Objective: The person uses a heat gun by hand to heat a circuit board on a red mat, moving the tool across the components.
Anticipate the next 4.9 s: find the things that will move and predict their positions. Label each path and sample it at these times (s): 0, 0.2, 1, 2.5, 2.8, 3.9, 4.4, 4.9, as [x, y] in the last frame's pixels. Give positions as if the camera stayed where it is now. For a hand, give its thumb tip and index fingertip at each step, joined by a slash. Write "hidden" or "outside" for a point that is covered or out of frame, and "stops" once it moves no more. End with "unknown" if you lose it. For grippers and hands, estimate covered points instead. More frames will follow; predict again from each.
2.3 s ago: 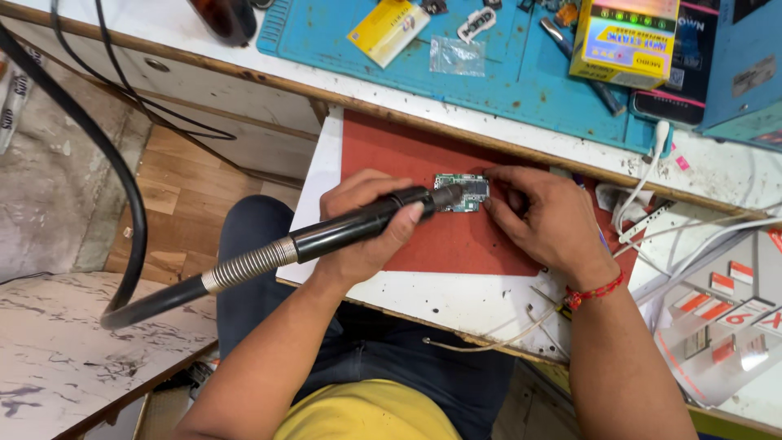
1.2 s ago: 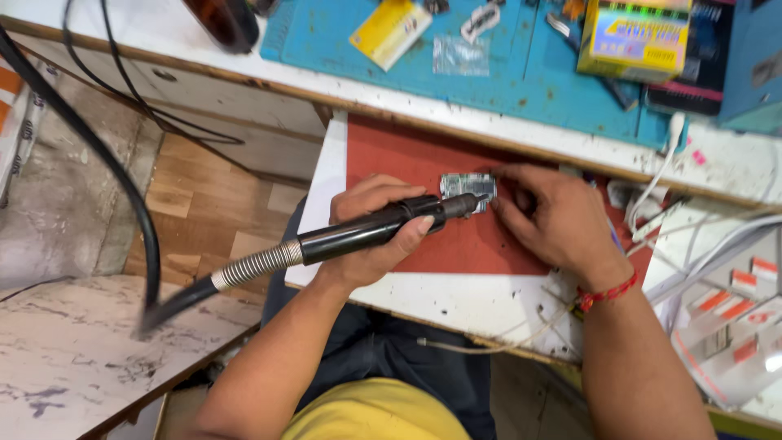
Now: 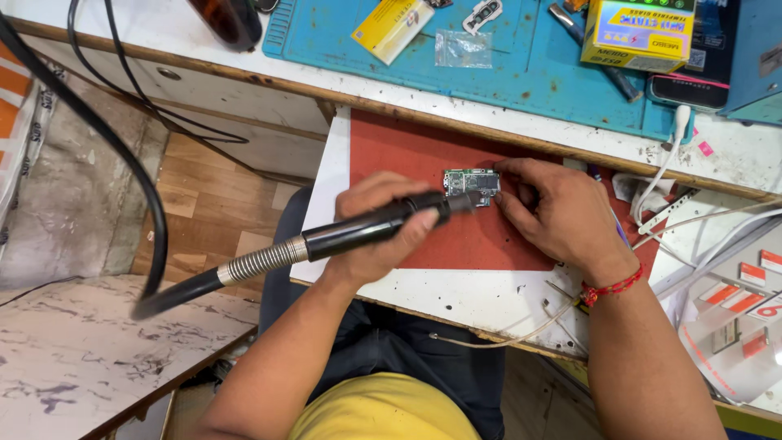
right hand: [502, 195]/[497, 166] [502, 195]/[498, 166] [535, 247]/[556, 257] [501, 203]/[492, 167] [502, 203]/[490, 165] [502, 201]/[497, 173] [500, 197]/[496, 170] [498, 195]/[493, 165]

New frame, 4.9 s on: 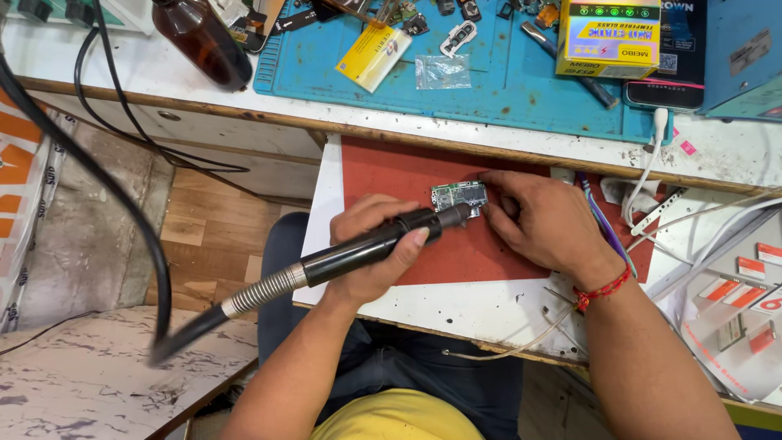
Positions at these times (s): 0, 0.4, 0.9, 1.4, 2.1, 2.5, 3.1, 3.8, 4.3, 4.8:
black heat gun with hose: [354, 254] [345, 245] [345, 246] [354, 254] [354, 253] [351, 249] [357, 254] [357, 265] [344, 254] [332, 212]
left hand: [416, 225]/[407, 202] [414, 219]/[404, 199] [408, 221]/[401, 199] [417, 233]/[411, 209] [420, 230]/[409, 207] [416, 224]/[405, 199] [423, 241]/[409, 212] [423, 245]/[407, 214] [413, 229]/[399, 205] [400, 209]/[392, 187]

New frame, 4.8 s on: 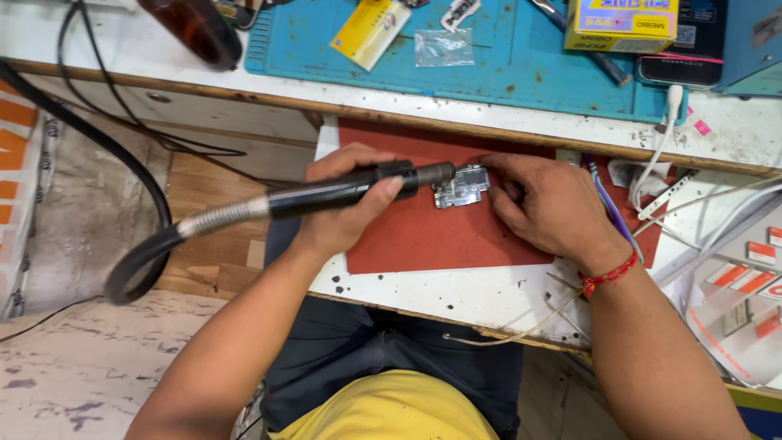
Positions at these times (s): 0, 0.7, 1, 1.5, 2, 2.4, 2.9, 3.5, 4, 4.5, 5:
black heat gun with hose: [328, 193] [317, 222] [333, 230] [319, 229] [320, 225] [332, 224] [319, 229] [321, 231] [343, 242] [328, 234] [331, 220]
left hand: [398, 188]/[390, 166] [389, 207]/[384, 183] [403, 222]/[393, 194] [387, 218]/[380, 193] [388, 211]/[381, 187] [401, 216]/[391, 193] [391, 214]/[380, 186] [388, 214]/[380, 181] [409, 228]/[396, 195] [397, 221]/[391, 191] [399, 213]/[392, 194]

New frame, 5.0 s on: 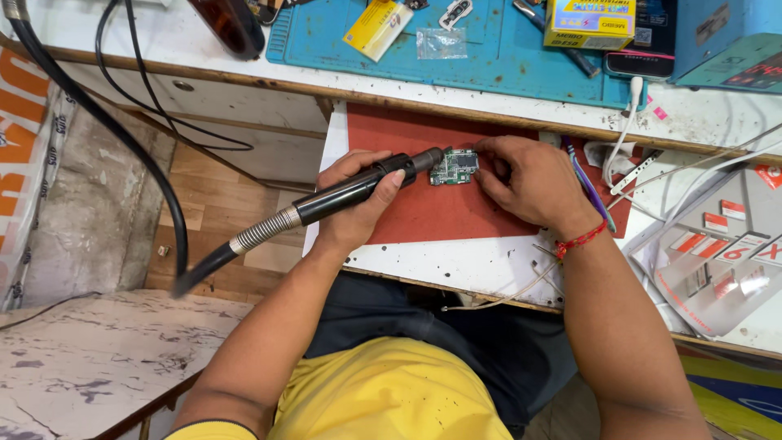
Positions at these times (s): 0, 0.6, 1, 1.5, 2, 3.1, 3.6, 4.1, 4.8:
black heat gun with hose: [343, 194] [345, 205] [349, 199] [354, 204] [350, 210] [351, 206] [345, 197] [346, 197] [351, 204]

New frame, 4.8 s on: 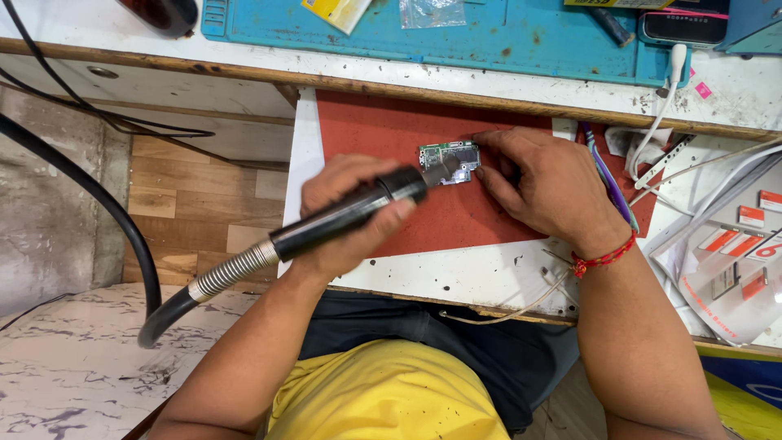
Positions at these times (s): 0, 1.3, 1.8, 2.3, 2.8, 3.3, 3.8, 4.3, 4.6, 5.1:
black heat gun with hose: [332, 220] [381, 58] [378, 51] [386, 69] [398, 79] [392, 71] [391, 70] [398, 82] [385, 63] [398, 73]
left hand: [409, 203]/[393, 166] [466, 58]/[461, 82] [469, 67]/[457, 89] [474, 85]/[463, 101] [480, 90]/[464, 105] [486, 78]/[471, 93] [484, 86]/[465, 101] [492, 87]/[474, 99] [474, 78]/[457, 93] [488, 83]/[468, 98]
right hand: [485, 169]/[479, 140] [518, 168]/[517, 141] [510, 173]/[510, 145] [510, 174]/[509, 144] [509, 171]/[509, 145] [507, 171]/[509, 140] [507, 177]/[511, 140] [507, 168]/[508, 141] [510, 175]/[514, 144] [508, 178]/[511, 143]

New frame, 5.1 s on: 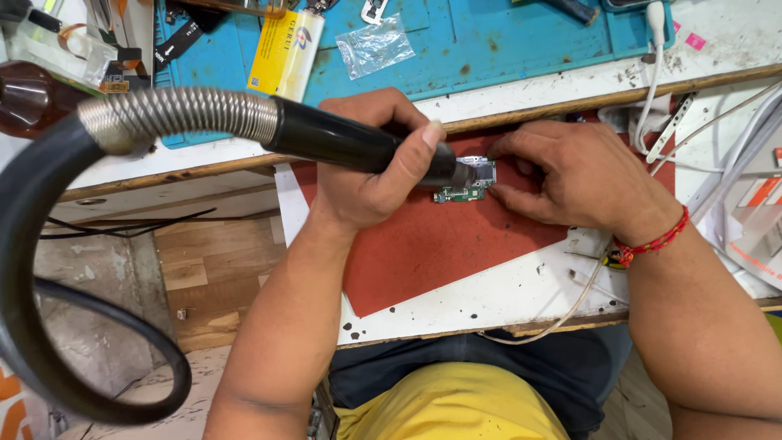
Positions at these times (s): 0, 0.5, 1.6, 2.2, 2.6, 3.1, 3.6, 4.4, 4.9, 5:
black heat gun with hose: [345, 143] [350, 153] [344, 146] [344, 145] [348, 145] [349, 150] [339, 146] [339, 142] [349, 145] [331, 130]
left hand: [436, 127]/[424, 141] [438, 138]/[423, 148] [439, 133]/[430, 145] [438, 129]/[429, 139] [442, 134]/[429, 140] [441, 137]/[431, 146] [439, 126]/[432, 139] [431, 123]/[430, 135] [432, 128]/[426, 140] [428, 112]/[426, 128]

